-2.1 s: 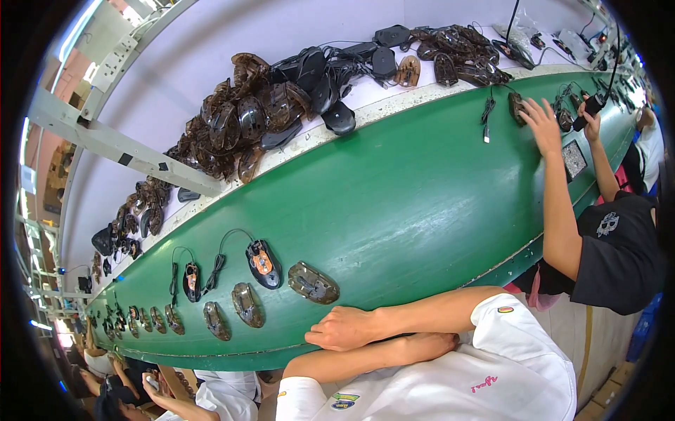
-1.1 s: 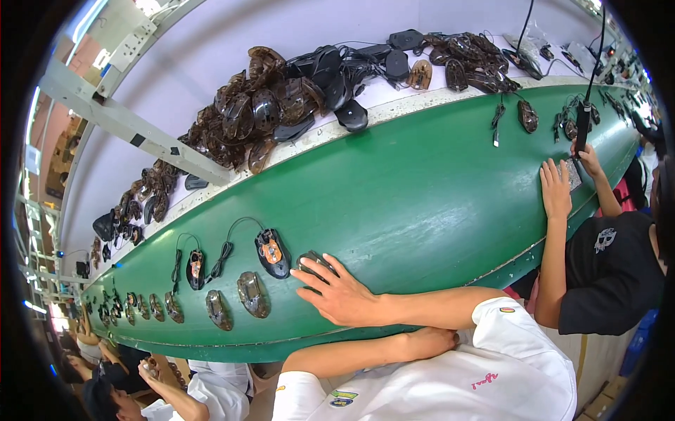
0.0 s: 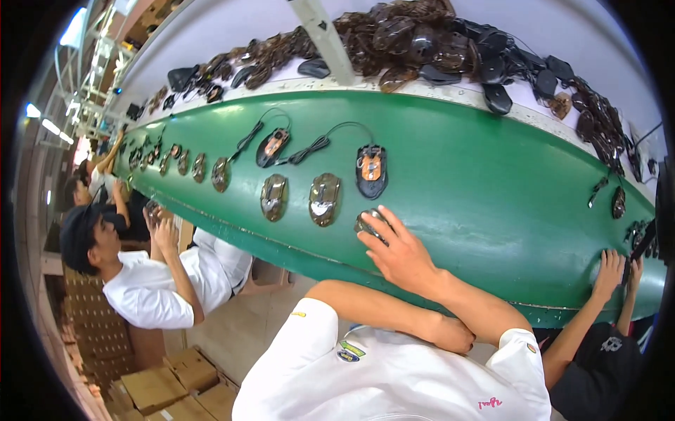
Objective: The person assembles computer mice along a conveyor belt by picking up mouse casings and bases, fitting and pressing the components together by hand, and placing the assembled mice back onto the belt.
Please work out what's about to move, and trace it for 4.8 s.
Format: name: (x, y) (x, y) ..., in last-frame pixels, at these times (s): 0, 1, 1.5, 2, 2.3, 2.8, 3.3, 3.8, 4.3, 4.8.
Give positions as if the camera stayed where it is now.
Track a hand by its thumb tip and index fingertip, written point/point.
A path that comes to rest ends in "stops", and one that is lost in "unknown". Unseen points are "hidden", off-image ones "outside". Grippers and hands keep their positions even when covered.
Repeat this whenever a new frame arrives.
translucent brown mouse top shell: (370, 224) (422, 197) (439, 238) (436, 241) (439, 244) (393, 292) (385, 301) (383, 307) (382, 298) (386, 297)
black wired mouse base: (371, 171) (371, 171) (371, 171) (429, 247) (434, 250) (390, 296) (382, 304) (379, 309) (384, 302) (383, 300)
left hand: (457, 348)/(458, 347) (443, 287)/(446, 264) (445, 317)/(451, 309) (445, 313)/(451, 308) (435, 319)/(442, 312) (388, 311)/(395, 256) (382, 325)/(391, 269) (379, 340)/(387, 288) (373, 297)/(387, 265) (368, 299)/(360, 277)
right hand: (374, 253)/(364, 235) (424, 212)/(422, 189) (439, 255)/(436, 235) (439, 260)/(435, 241) (439, 267)/(439, 246) (398, 327)/(399, 309) (394, 332)/(388, 323) (390, 336)/(381, 329) (383, 314)/(380, 296) (395, 313)/(388, 290)

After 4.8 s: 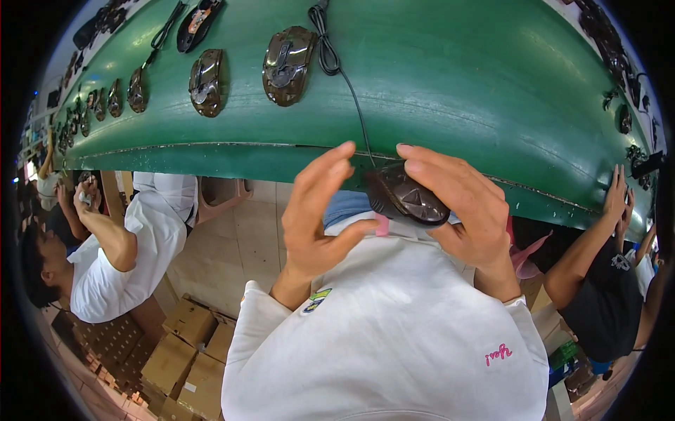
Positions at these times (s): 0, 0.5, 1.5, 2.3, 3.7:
translucent brown mouse top shell: (412, 194) (402, 215) (395, 212) (499, 80) (502, 80)
black wired mouse base: (403, 198) (395, 219) (393, 219) (497, 83) (499, 82)
left hand: (364, 199)/(347, 164) (381, 216)/(377, 183) (383, 213)/(383, 188) (340, 158)/(340, 132) (255, 43)/(276, 5)
right hand: (411, 215)/(403, 179) (402, 213)/(392, 190) (396, 213)/(391, 197) (500, 126)/(507, 99) (322, 161)/(330, 167)

